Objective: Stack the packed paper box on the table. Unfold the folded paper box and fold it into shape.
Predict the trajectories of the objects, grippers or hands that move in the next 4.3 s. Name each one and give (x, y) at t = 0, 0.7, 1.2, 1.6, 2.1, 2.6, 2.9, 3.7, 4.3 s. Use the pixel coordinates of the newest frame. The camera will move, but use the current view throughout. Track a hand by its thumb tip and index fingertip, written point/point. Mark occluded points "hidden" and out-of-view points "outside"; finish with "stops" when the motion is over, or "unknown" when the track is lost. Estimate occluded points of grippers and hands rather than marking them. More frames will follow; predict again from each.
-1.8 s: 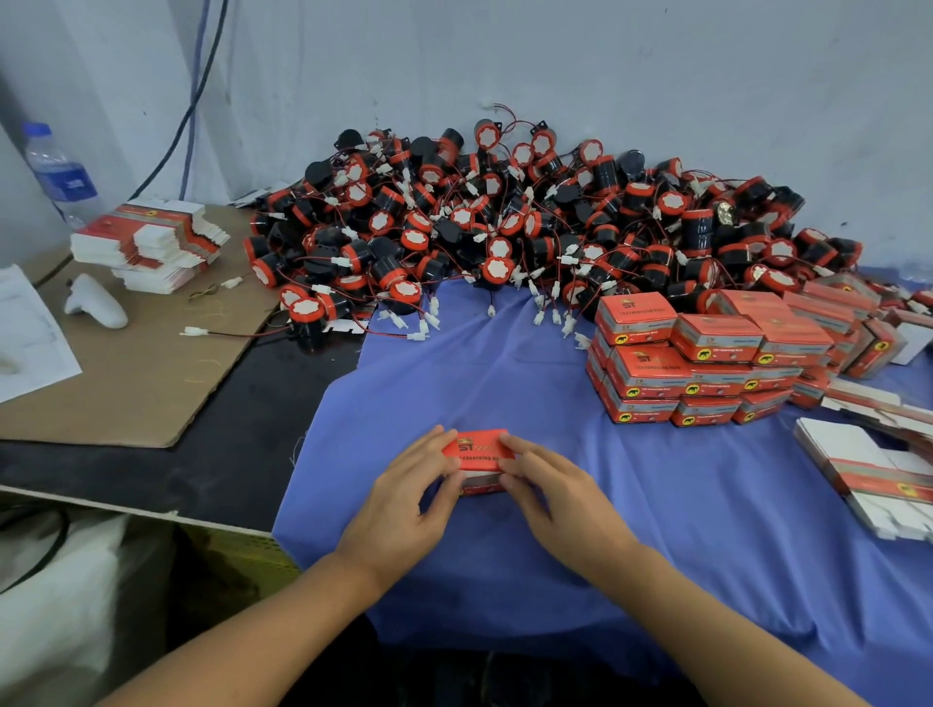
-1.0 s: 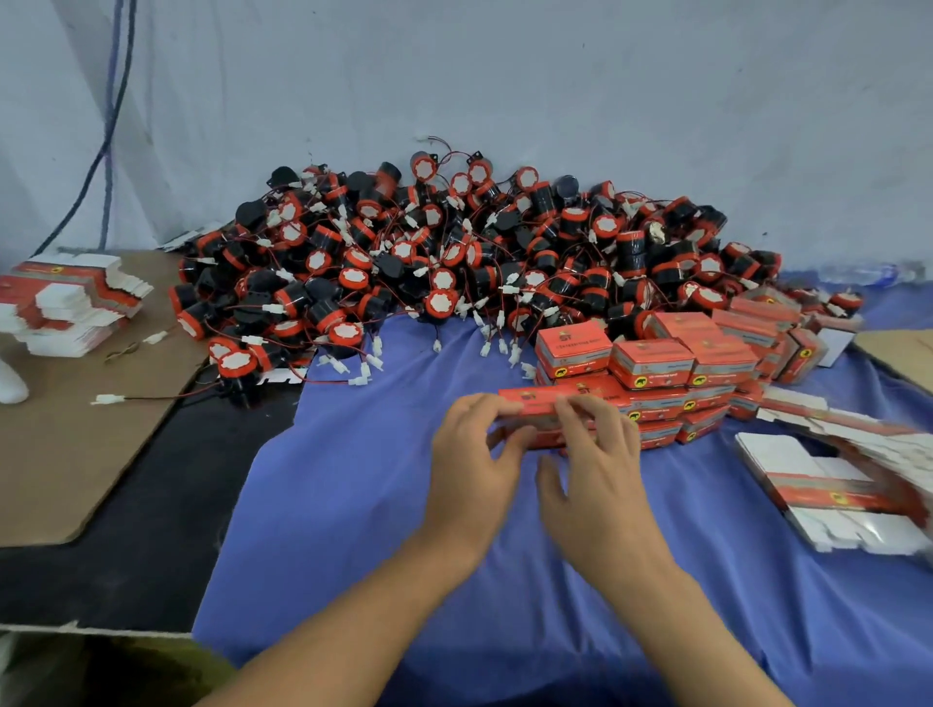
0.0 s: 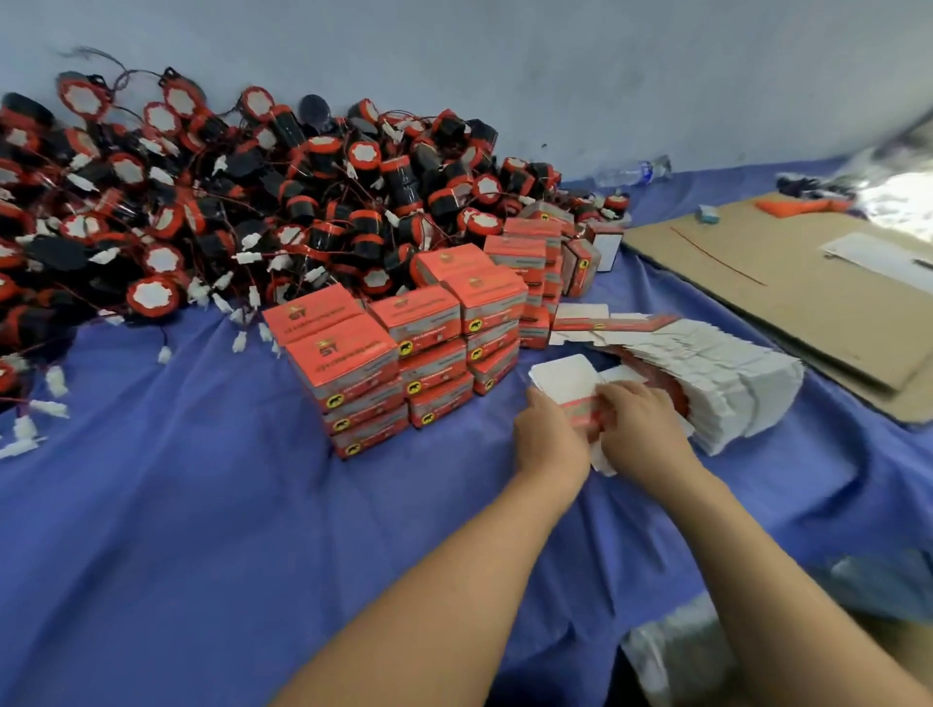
red paper box: (586, 408) (532, 411) outside outside hidden outside outside outside outside
left hand: (574, 412)/(545, 399) (484, 442)/(485, 432) outside outside unknown
right hand: (609, 424)/(600, 392) (469, 412)/(532, 356) (25, 597)/(81, 542) outside outside outside outside unknown

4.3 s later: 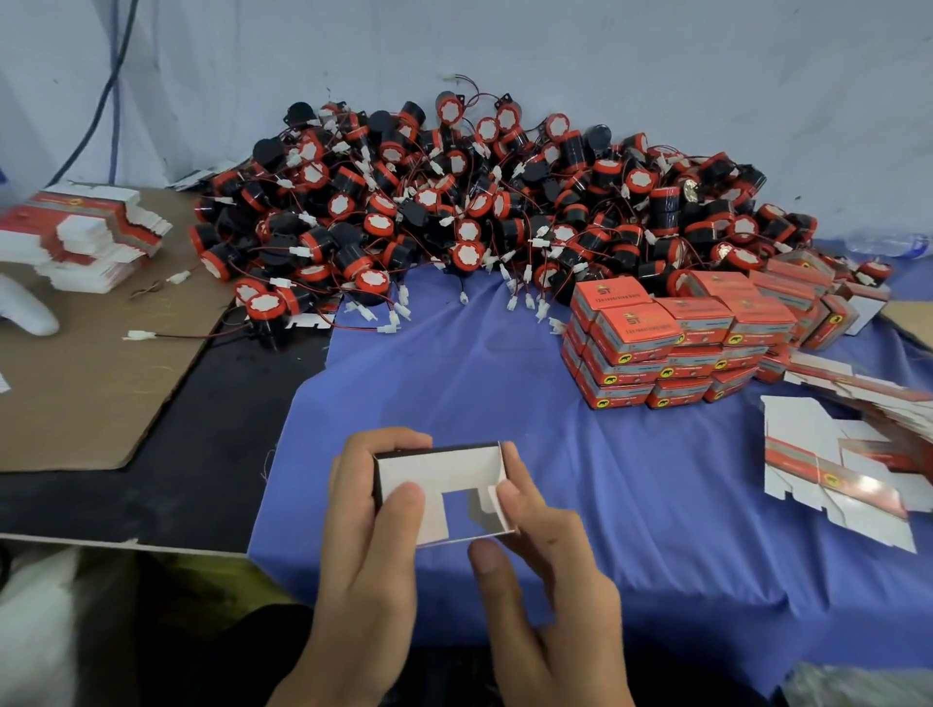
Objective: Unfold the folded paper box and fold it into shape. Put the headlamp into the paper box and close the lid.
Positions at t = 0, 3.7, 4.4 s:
red paper box: (442, 493) (468, 438) (470, 454)
left hand: (416, 493)/(429, 443) (461, 489)/(445, 413) (434, 316)/(437, 297)
right hand: (486, 549)/(490, 493) (442, 502)/(530, 357) (505, 299)/(491, 307)

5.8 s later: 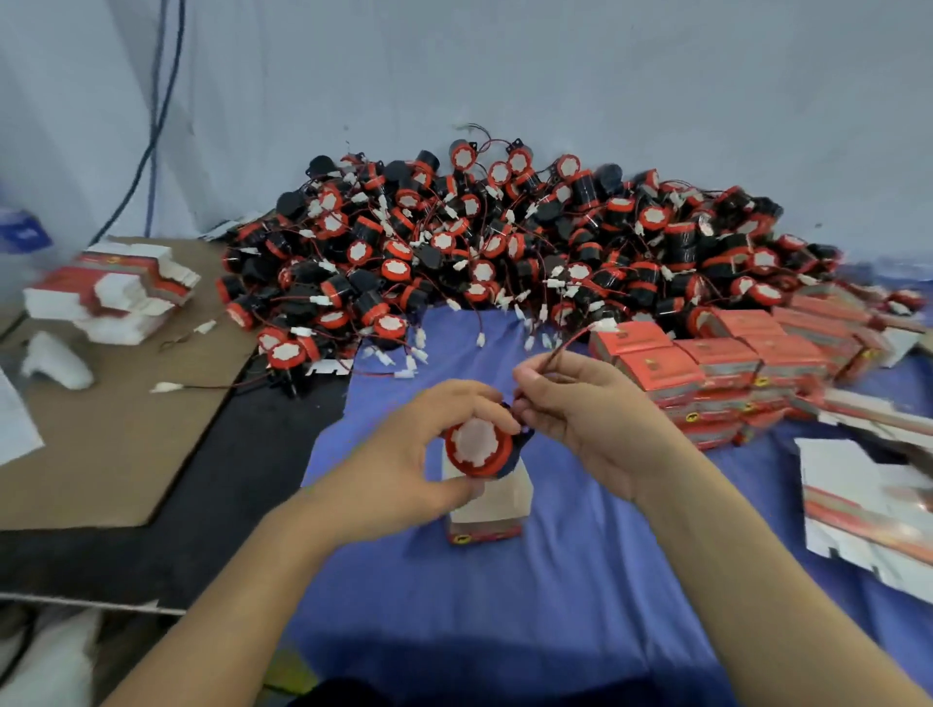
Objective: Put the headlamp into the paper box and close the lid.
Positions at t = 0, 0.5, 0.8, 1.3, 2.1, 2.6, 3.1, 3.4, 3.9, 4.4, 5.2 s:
red and black headlamp: (481, 445) (479, 500) (471, 503) hidden hidden hidden hidden hidden hidden hidden hidden
left hand: (485, 487)/(516, 428) (469, 522)/(480, 496) (448, 535)/(494, 503) (464, 528)/(469, 466) (445, 523)/(464, 484) (453, 520)/(457, 479) (455, 510)/(464, 496) (462, 526)/(465, 486) (462, 512)/(472, 471) (463, 514)/(470, 464) (430, 534)/(460, 490)
right hand: (519, 375)/(518, 384) (530, 419)/(534, 429) (500, 462)/(508, 467) (445, 488)/(450, 494) (436, 476)/(450, 485) (463, 491)/(451, 497) (487, 492)/(494, 446) (490, 524)/(485, 487) (500, 510)/(484, 469) (484, 514)/(475, 474) (489, 535)/(474, 498)

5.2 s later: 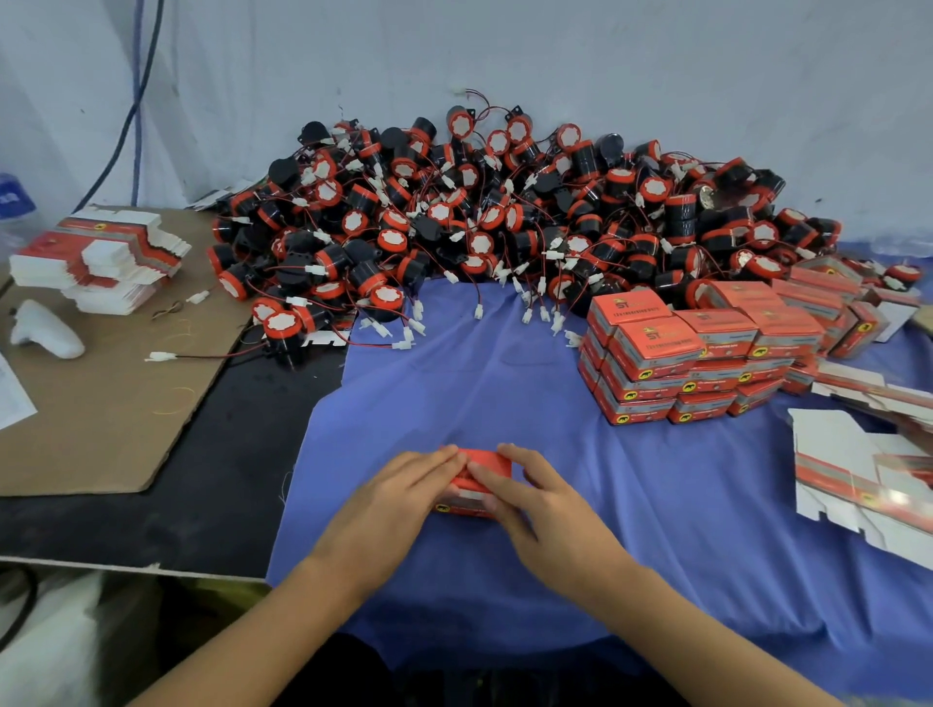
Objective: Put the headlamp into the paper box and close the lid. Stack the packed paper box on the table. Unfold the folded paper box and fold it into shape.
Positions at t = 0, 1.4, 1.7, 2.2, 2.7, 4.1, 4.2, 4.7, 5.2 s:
red paper box: (474, 483) (561, 365) stops
red paper box: (866, 490) (866, 490) (846, 468) (888, 443) (619, 433) (452, 497) (459, 504) (448, 500) (472, 498)
left hand: (430, 498)/(459, 456) (556, 370)/(564, 351) (792, 471)/(794, 446) (800, 457)/(837, 421) (645, 521)/(591, 356) (421, 474)/(442, 432) (430, 477)/(447, 431) (424, 485)/(432, 429) (461, 503)/(466, 454)
right hand: (488, 498)/(473, 463) (601, 422)/(595, 376) (849, 494)/(850, 456) (878, 411)/(884, 451) (647, 401)/(640, 373) (518, 455)/(492, 422) (533, 484)/(503, 429) (513, 490)/(504, 504) (485, 509)/(513, 450)

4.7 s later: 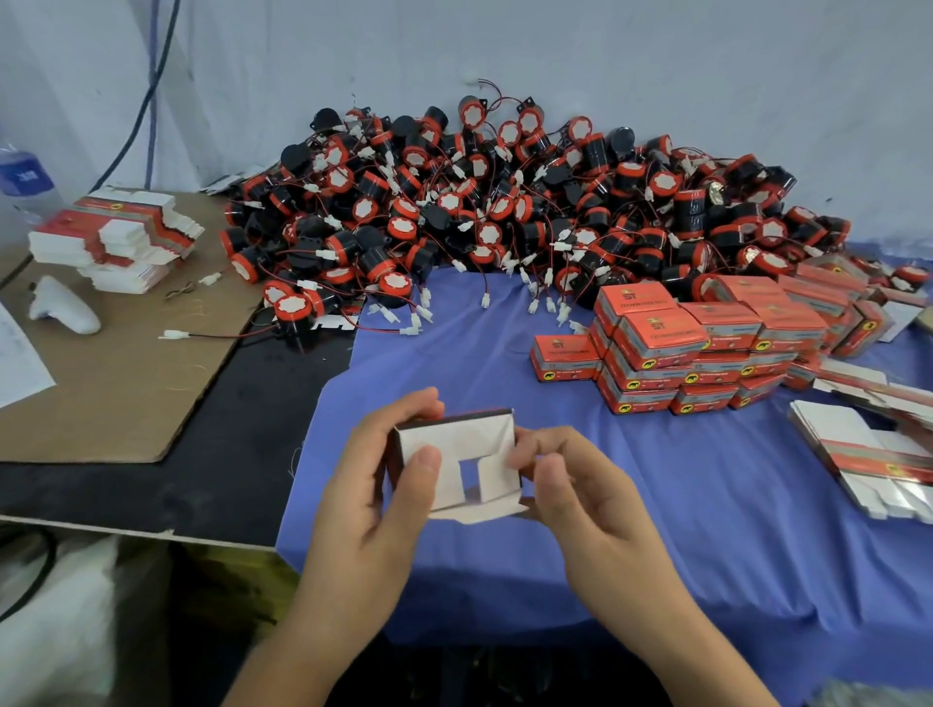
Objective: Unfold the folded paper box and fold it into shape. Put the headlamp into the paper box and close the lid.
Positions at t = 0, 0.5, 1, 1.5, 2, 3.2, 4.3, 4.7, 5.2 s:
red paper box: (456, 465) (479, 462) (475, 463) (512, 467) (492, 404) hidden (484, 444) (484, 444) (478, 453)
red and black headlamp: (394, 284) (394, 284) (394, 284) (394, 284) (394, 284) (395, 278) (465, 299) (474, 430) (466, 440)
left hand: (433, 452)/(442, 402) (468, 469)/(474, 423) (454, 462)/(457, 423) (528, 510)/(498, 429) (505, 448)/(470, 388) (396, 293)/(396, 288) (461, 324)/(471, 269) (479, 458)/(483, 420) (465, 477)/(480, 448)
right hand: (518, 459)/(509, 475) (491, 477)/(519, 423) (484, 483)/(540, 415) (505, 463)/(565, 386) (517, 425)/(539, 376) (410, 293)/(397, 288) (545, 236)/(542, 243) (517, 389)/(511, 404) (496, 403)/(495, 416)

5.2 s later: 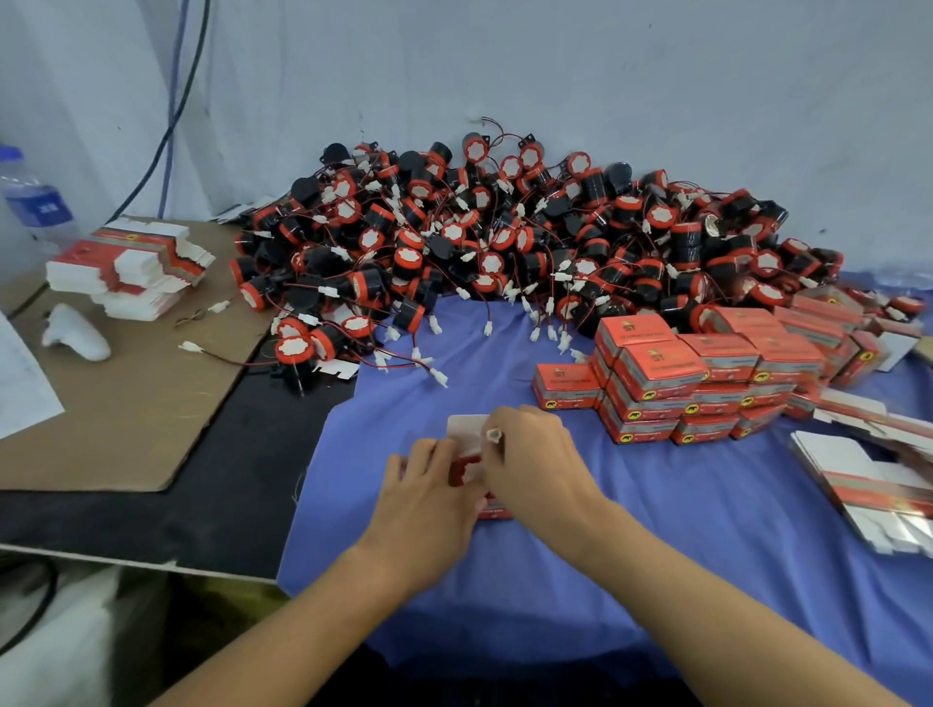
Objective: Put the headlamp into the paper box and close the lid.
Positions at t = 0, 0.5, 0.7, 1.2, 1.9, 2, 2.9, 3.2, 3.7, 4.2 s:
red paper box: (481, 484) (480, 470) (478, 467) (476, 472) (475, 475) (476, 474) (490, 483) (492, 487) (490, 497) (493, 503)
red and black headlamp: (469, 471) hidden hidden hidden hidden hidden (495, 479) hidden hidden hidden
left hand: (468, 508)/(483, 478) (470, 503)/(479, 478) (472, 501)/(482, 486) (473, 505)/(481, 498) (473, 511)/(436, 452) (471, 509)/(433, 454) (475, 506)/(474, 481) (465, 491)/(469, 487) (473, 520)/(476, 468) (471, 512)/(487, 475)
right hand: (499, 434)/(499, 447) (462, 450)/(454, 456) (468, 457)/(461, 459) (446, 471)/(450, 473) (457, 471)/(455, 477) (458, 462)/(457, 467) (551, 454)/(549, 445) (512, 481)/(514, 435) (505, 520)/(507, 472) (515, 512)/(498, 476)

